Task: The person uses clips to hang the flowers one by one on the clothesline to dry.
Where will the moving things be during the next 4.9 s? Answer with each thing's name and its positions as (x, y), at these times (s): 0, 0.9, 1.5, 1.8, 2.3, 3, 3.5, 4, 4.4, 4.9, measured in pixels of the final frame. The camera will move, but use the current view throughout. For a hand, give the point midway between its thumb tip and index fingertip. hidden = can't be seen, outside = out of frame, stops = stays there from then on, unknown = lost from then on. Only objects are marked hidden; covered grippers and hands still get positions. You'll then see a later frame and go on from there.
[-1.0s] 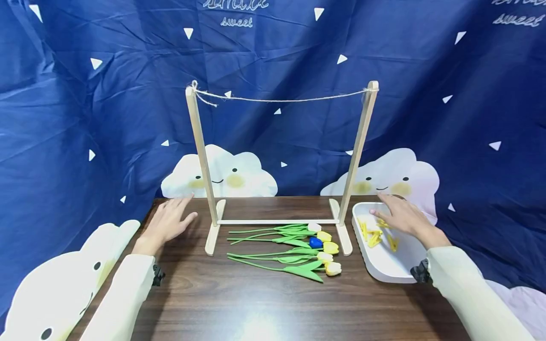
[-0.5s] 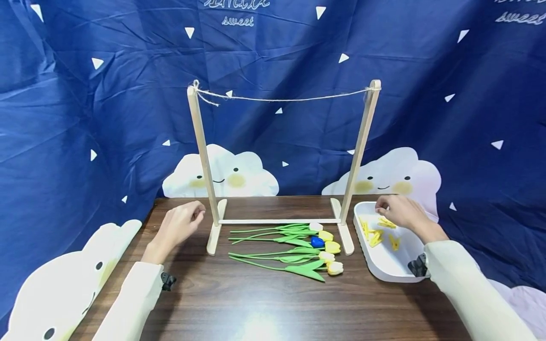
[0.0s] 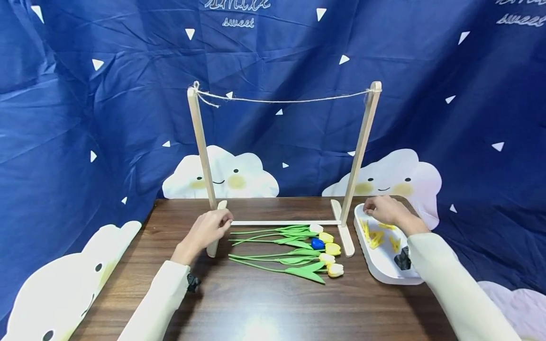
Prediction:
white tulip: (288, 229) (288, 229) (288, 229) (288, 228) (287, 224) (286, 214) (286, 202) (274, 193) (267, 175) (242, 163)
yellow clothespin: (366, 229) (366, 229) (366, 225) (367, 223) (369, 216) (371, 191) (374, 173) (376, 158) (351, 156) (313, 155)
left hand: (238, 221) (245, 234) (244, 234) (244, 231) (251, 218) (270, 192) (283, 183) (278, 167) (270, 153) (252, 133)
right hand: (371, 212) (368, 223) (371, 223) (372, 223) (373, 215) (374, 190) (373, 168) (373, 152) (349, 151) (311, 155)

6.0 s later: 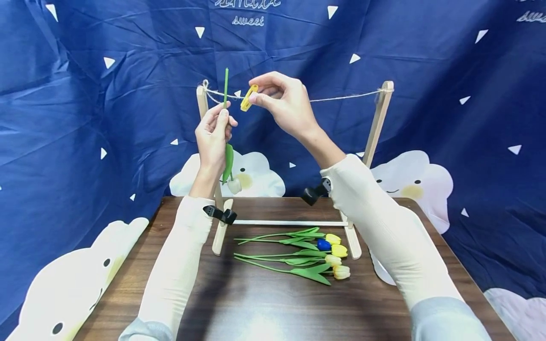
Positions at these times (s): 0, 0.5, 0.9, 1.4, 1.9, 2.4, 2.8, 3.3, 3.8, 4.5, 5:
yellow clothespin: (249, 98) (236, 88) (230, 93) stops
left hand: (235, 107) (237, 109) (236, 107) (236, 109) (237, 116) (234, 134) (245, 160) (258, 197) (257, 219) (260, 239) (258, 240)
right hand: (256, 91) (248, 76) (242, 82) (241, 81) (261, 79) (299, 99) (337, 126) (375, 170) (394, 193) (396, 219) (397, 228)

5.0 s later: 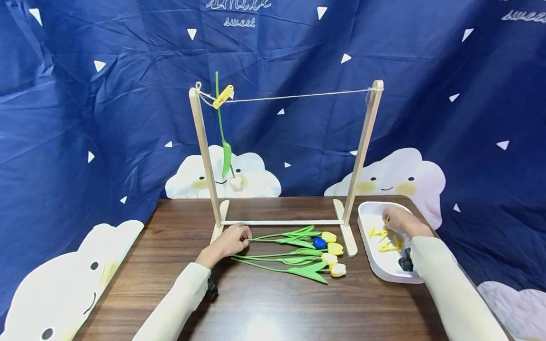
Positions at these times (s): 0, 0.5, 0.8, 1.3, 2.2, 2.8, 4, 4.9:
blue tulip: (286, 241) (287, 236) (286, 230) (286, 223) (282, 188) (269, 161) (245, 138) (246, 138)
yellow clothespin: (386, 223) (385, 212) (386, 194) (376, 172) (367, 179) (332, 156) (255, 92) (247, 101)
left hand: (254, 241) (255, 230) (261, 219) (275, 199) (287, 171) (277, 137) (254, 111) (254, 113)
right hand: (392, 225) (389, 215) (387, 194) (378, 170) (367, 182) (332, 158) (268, 83) (261, 88)

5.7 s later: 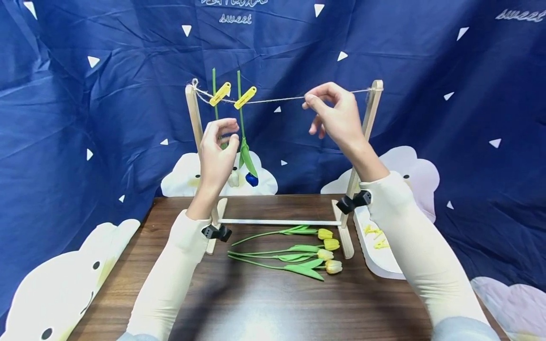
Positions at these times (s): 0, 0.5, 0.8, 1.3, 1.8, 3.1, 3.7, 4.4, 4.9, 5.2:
yellow tulip: (287, 231) (287, 231) (287, 231) (287, 231) (287, 231) (287, 228) (288, 224) (286, 221) (278, 208) (277, 200)
yellow clothespin: (369, 229) (369, 229) (369, 229) (369, 229) (369, 229) (369, 223) (369, 218) (373, 186) (375, 163) (380, 145)
left hand: (242, 129) (249, 163) (251, 181) (253, 205) (252, 228) (256, 231) (259, 219) (274, 201) (286, 189) (289, 174)
right hand: (312, 96) (355, 120) (378, 141) (378, 189) (375, 224) (375, 215) (378, 219) (377, 189) (378, 159) (387, 143)

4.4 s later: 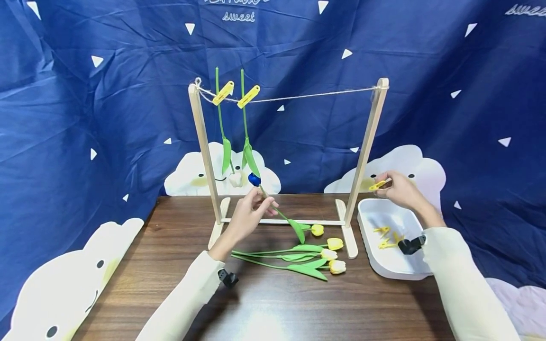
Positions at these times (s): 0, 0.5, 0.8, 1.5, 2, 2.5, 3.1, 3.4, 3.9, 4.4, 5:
yellow tulip: (290, 221) (281, 208) (281, 200) (276, 168) (271, 154) (270, 140) stops
yellow clothespin: (378, 186) (380, 162) (385, 144) (350, 137) (311, 123) (290, 94) (277, 97) stops
left hand: (277, 200) (289, 188) (292, 173) (287, 133) (284, 118) (277, 111) (278, 110) (278, 111) (277, 112) (271, 120) (259, 173)
right hand: (382, 189) (382, 158) (392, 142) (356, 132) (318, 121) (299, 87) (287, 89) (285, 91) (291, 85) (323, 98) (368, 137)

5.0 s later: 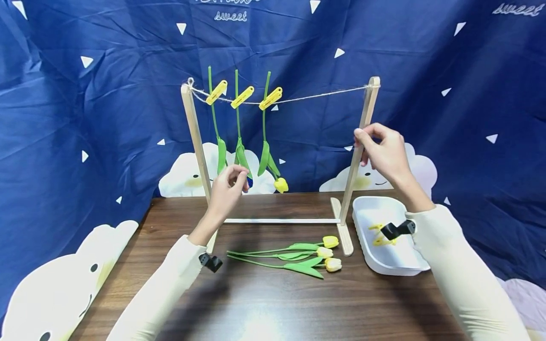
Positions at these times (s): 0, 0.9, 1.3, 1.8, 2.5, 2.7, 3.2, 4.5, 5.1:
yellow tulip: (293, 246) (293, 246) (293, 246) (294, 246) (295, 239) (297, 239) (299, 234) (289, 209) (298, 165)
yellow clothespin: (376, 228) (376, 228) (376, 228) (371, 222) (372, 211) (372, 203) (370, 181) (363, 136) (328, 121)
left hand: (253, 173) (253, 235) (261, 248) (262, 250) (264, 238) (265, 235) (273, 224) (303, 186) (312, 132)
right hand: (362, 135) (383, 212) (386, 228) (375, 225) (377, 212) (378, 199) (374, 179) (369, 128) (334, 113)

